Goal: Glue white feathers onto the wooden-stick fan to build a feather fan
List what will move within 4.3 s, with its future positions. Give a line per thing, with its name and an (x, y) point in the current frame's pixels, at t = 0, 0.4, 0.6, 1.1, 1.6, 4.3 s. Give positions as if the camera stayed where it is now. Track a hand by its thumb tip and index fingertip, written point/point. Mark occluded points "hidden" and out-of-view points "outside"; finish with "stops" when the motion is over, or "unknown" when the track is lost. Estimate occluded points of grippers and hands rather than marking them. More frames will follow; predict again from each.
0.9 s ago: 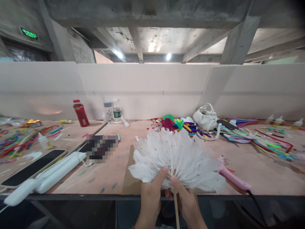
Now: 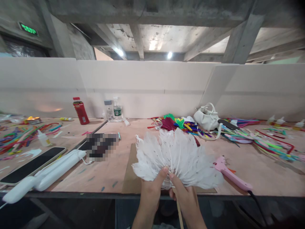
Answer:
white feather fan with wooden handle: (175, 160) (174, 159) (176, 160) (175, 162) (177, 165) (162, 163)
left hand: (167, 166)/(155, 154) (170, 165)/(159, 156) (171, 167)/(165, 164) (171, 169)/(166, 167) (172, 171)/(165, 160) (187, 193)/(170, 170)
right hand: (169, 173)/(172, 198) (169, 172)/(170, 193) (169, 171)/(170, 190) (169, 173)/(169, 200) (170, 175)/(171, 198) unknown

